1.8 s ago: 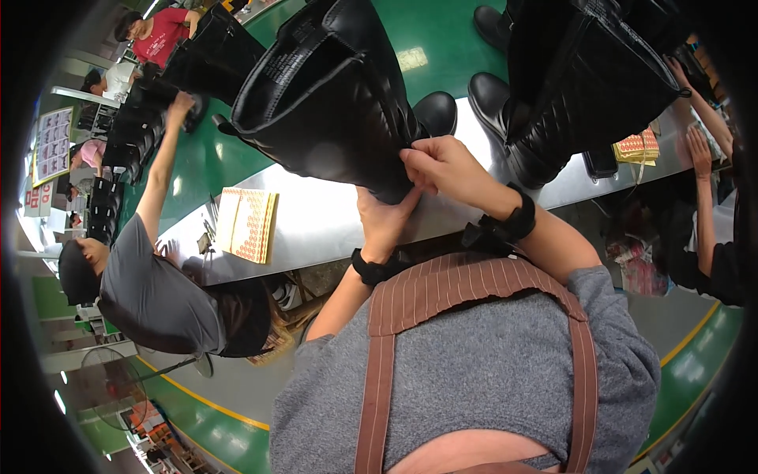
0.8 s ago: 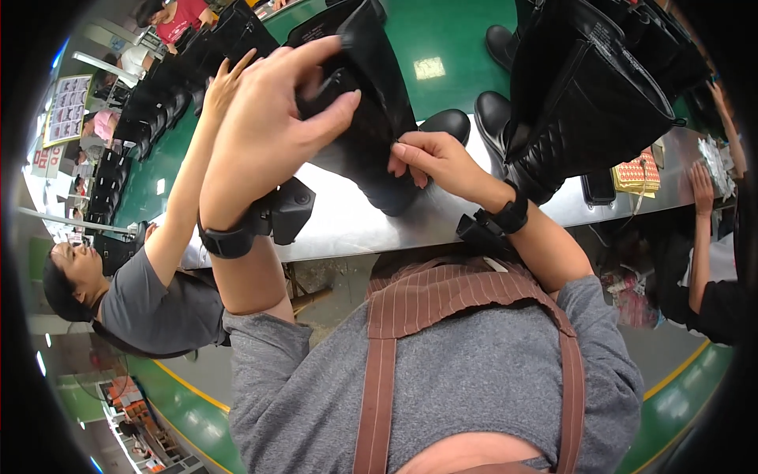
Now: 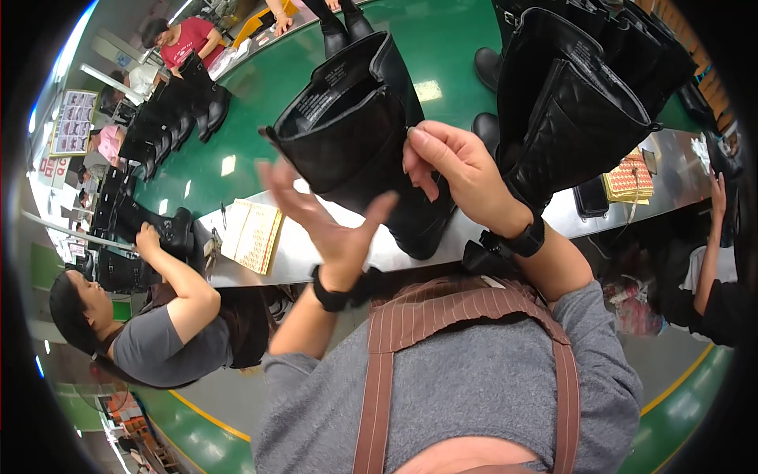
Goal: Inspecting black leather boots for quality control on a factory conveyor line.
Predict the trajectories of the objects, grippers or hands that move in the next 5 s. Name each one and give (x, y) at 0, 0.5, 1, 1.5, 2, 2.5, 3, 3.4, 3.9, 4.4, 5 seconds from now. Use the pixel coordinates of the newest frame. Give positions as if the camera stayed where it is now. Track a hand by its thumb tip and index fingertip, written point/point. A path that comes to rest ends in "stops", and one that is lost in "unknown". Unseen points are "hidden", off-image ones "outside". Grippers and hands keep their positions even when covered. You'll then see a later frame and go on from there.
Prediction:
tall black quilted leather boot: (367, 148) (374, 158) (327, 162) (322, 157) (322, 157) (322, 157) (330, 149) (319, 167) (305, 180) (287, 174) (389, 114)
tall black quilted leather boot: (563, 124) (563, 124) (563, 124) (565, 140) (547, 138) (530, 120) (496, 126) (519, 142) (543, 143) (361, 213) (471, 95)
left hand: (396, 190)/(304, 152) (418, 208)/(410, 189) (365, 190)/(354, 178) (374, 224)/(336, 229) (487, 206)/(484, 216) (466, 143)/(481, 163) (394, 212)/(376, 189) (360, 185)/(384, 167) (397, 203)/(395, 180) (387, 213)/(366, 171) (352, 172)/(385, 158)
right hand: (415, 134)/(405, 168) (405, 145)/(410, 184) (491, 205)/(496, 203) (509, 203)/(536, 169) (507, 216)/(512, 198) (492, 219)/(496, 188) (460, 213)/(471, 184) (482, 186)/(462, 177) (463, 201)/(461, 174) (457, 138)/(430, 134) (485, 139)/(439, 141)

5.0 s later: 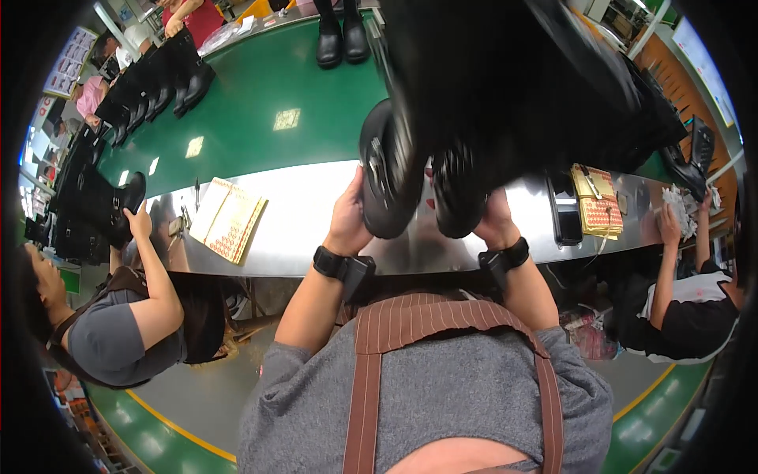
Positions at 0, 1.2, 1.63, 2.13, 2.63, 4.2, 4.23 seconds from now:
tall black quilted leather boot: (409, 118) (340, 97) (383, 109) (457, 115) (440, 64) outside outside
tall black quilted leather boot: (491, 118) (429, 86) (455, 122) (494, 158) (432, 159) (376, 3) (378, 10)
left hand: (356, 169)/(392, 161) (321, 187)/(341, 170) (343, 187)/(374, 172) (355, 153)/(364, 145) (407, 202)/(369, 129) (311, 149)/(325, 145) (311, 148)/(325, 145)
right hand: (495, 161)/(454, 154) (469, 165)/(443, 159) (443, 204)/(470, 145) (458, 252)/(449, 187) (496, 182)/(515, 105) (368, 50)/(374, 38) (363, 71)/(369, 62)

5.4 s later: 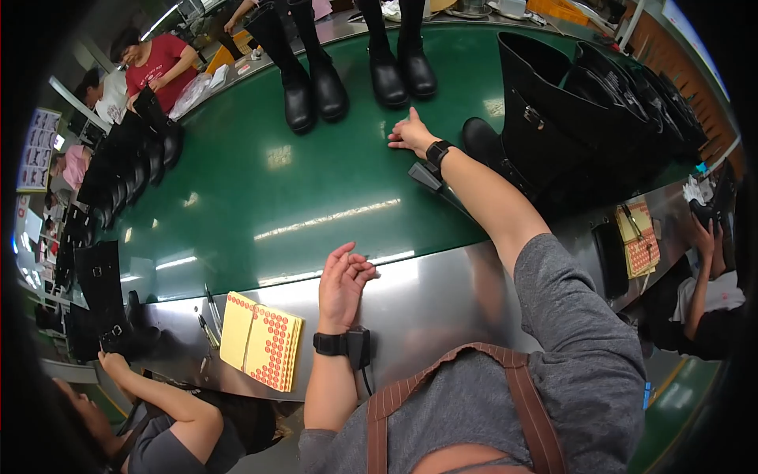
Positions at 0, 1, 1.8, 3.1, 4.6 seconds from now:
tall black quilted leather boot: (381, 50) (369, 71) (362, 66) (350, 53) (350, 53)
left hand: (342, 255)/(352, 244) (349, 263)/(354, 251) (358, 265)/(357, 254) (350, 250)/(353, 239) (417, 304)/(413, 294)
right hand: (395, 131)/(413, 109) (374, 124)/(385, 98) (363, 118)/(364, 88) (485, 283)/(469, 273) (519, 243)/(506, 242)

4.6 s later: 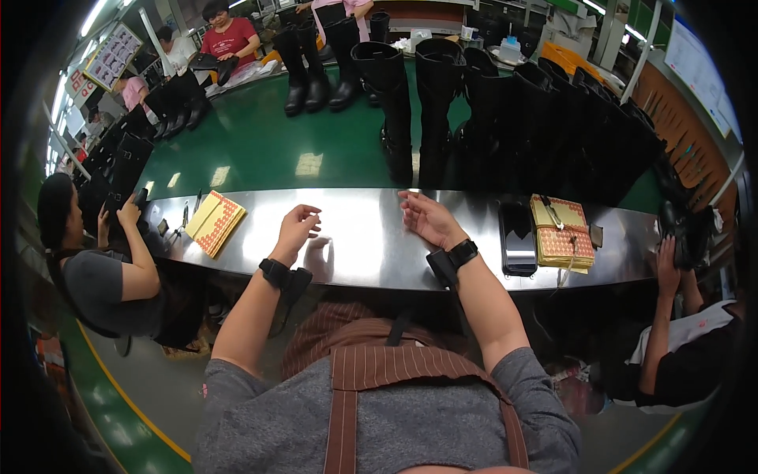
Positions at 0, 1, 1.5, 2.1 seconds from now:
pair of tall black buckled boots: (412, 113) (393, 111) (276, 103) (241, 125)
left hand: (317, 217)/(319, 213) (433, 89)/(413, 76) (268, 59)/(249, 56) (228, 97)/(216, 90)

